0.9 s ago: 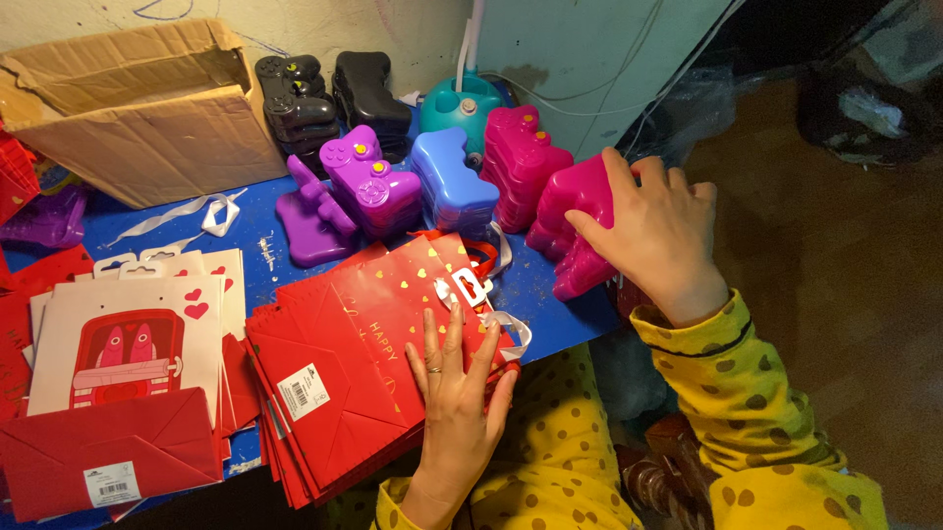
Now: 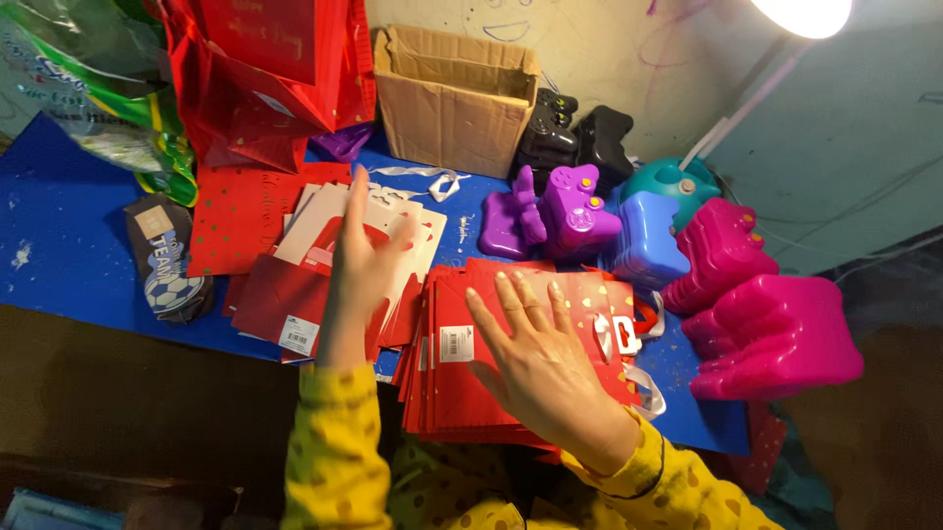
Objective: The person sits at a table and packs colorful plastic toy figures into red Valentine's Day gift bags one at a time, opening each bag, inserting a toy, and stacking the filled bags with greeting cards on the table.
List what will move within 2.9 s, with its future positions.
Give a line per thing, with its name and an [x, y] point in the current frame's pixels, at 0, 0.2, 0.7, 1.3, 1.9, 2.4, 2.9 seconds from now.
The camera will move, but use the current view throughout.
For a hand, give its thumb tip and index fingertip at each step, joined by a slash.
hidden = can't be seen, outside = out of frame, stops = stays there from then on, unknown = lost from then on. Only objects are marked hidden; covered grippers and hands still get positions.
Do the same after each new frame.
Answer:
red Valentine's gift bag with gold hearts: [265, 71] [265, 71] [318, 53] [477, 239] [528, 283] [522, 280] [528, 289]
left hand: [414, 219]/[357, 163] [362, 116]/[298, 63] [333, 122]/[262, 97] [369, 274]/[360, 244] [479, 303]/[460, 257] [475, 290]/[482, 259] [499, 333]/[518, 289]
right hand: [475, 367]/[476, 291] [474, 381]/[471, 307] [495, 379]/[507, 297] [569, 335]/[655, 257] [538, 363]/[535, 344] [530, 380]/[520, 353] [489, 335]/[494, 315]

